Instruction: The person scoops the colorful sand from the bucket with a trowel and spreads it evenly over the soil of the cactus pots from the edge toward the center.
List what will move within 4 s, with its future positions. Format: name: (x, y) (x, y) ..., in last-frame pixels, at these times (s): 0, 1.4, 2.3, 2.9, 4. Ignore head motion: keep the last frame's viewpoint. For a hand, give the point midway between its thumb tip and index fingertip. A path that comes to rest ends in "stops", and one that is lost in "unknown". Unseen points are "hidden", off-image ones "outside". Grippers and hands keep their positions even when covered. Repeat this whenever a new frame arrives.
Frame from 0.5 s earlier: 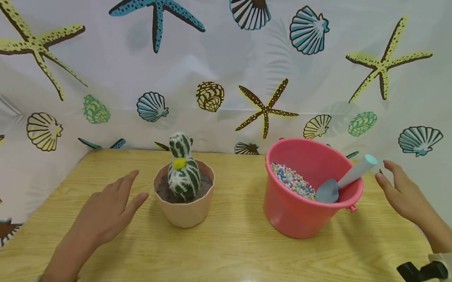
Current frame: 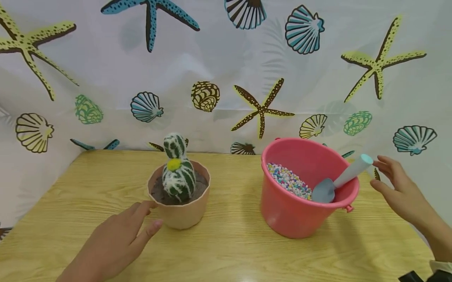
light blue trowel: (341, 180) (335, 178) (328, 171) (319, 169) (316, 160)
left hand: (157, 205) (252, 165) (257, 162) stops
right hand: (348, 162) (320, 153) (310, 149) (299, 147) (306, 134)

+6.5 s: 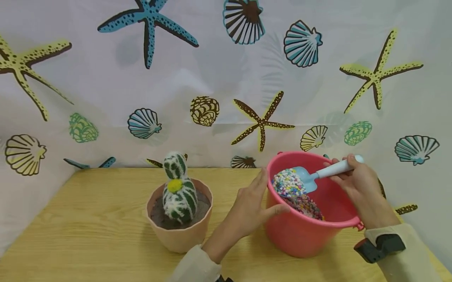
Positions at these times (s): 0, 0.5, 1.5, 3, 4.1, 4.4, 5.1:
light blue trowel: (319, 174) (320, 171) (319, 170) (320, 166) (297, 165) (289, 166) (268, 170)
left hand: (262, 179) (261, 180) (260, 184) (242, 200) (195, 225) (170, 223) (147, 196)
right hand: (322, 152) (326, 150) (326, 148) (331, 148) (310, 146) (302, 147) (281, 149)

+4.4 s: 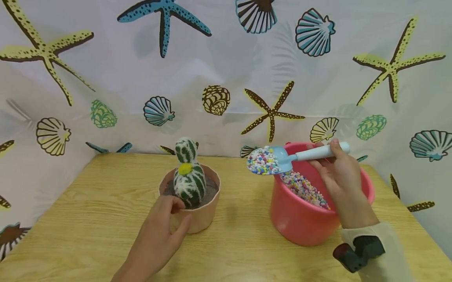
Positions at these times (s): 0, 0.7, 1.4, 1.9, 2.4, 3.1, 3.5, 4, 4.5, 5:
light blue trowel: (297, 157) (275, 160) (260, 161) (254, 161) (240, 163) (236, 151) (237, 154) (245, 151) (269, 148) (292, 146)
left hand: (181, 204) (160, 180) (162, 174) (165, 176) (165, 179) unknown
right hand: (311, 138) (289, 140) (272, 142) (264, 140) (243, 137) (227, 125) (232, 126) (239, 121) (263, 118) (287, 118)

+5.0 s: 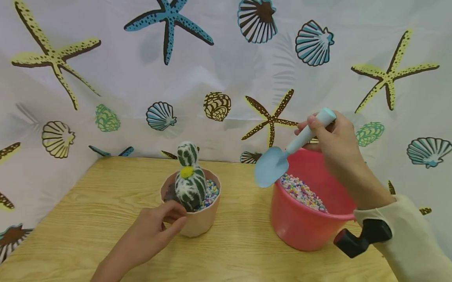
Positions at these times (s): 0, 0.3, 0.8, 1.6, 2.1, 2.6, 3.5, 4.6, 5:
light blue trowel: (291, 150) (306, 151) (336, 152) (343, 167) (338, 173) (336, 175) (322, 168) (323, 170) (318, 168)
left hand: (181, 208) (194, 207) (221, 206) (253, 188) (263, 175) (270, 172) (271, 175) stops
right hand: (286, 122) (304, 123) (334, 124) (331, 141) (321, 147) (319, 152) (309, 146) (309, 147) (317, 141)

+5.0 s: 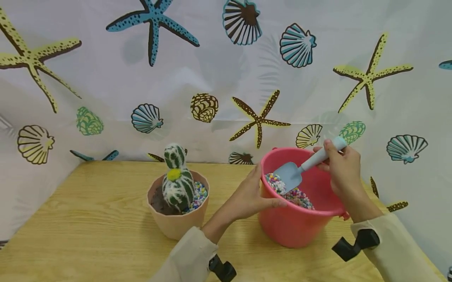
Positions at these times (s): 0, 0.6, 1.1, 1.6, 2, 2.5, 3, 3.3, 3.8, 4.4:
light blue trowel: (304, 167) (306, 170) (312, 164) (311, 161) (307, 160) (295, 161) (283, 161) (275, 162) (266, 161) (257, 163)
left hand: (261, 174) (261, 174) (260, 174) (248, 182) (234, 187) (221, 192) (210, 201) (203, 206) (192, 212) (170, 212)
right hand: (302, 140) (311, 148) (318, 145) (316, 142) (315, 141) (306, 142) (295, 143) (289, 143) (279, 142) (269, 142)

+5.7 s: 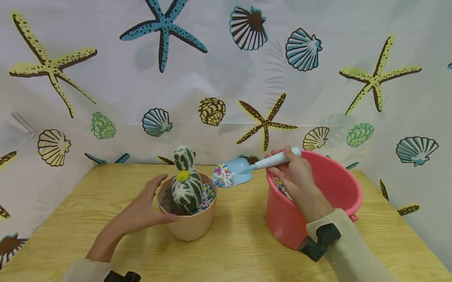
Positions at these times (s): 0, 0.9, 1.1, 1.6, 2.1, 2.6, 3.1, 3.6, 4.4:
light blue trowel: (255, 166) (253, 166) (251, 166) (252, 167) (250, 168) (246, 169) (238, 169) (236, 164) (252, 157)
left hand: (167, 188) (172, 190) (170, 190) (174, 190) (175, 188) (172, 193) (173, 196) (173, 193) (171, 205)
right hand: (268, 146) (266, 146) (265, 146) (264, 146) (261, 145) (252, 147) (238, 144) (232, 137) (251, 133)

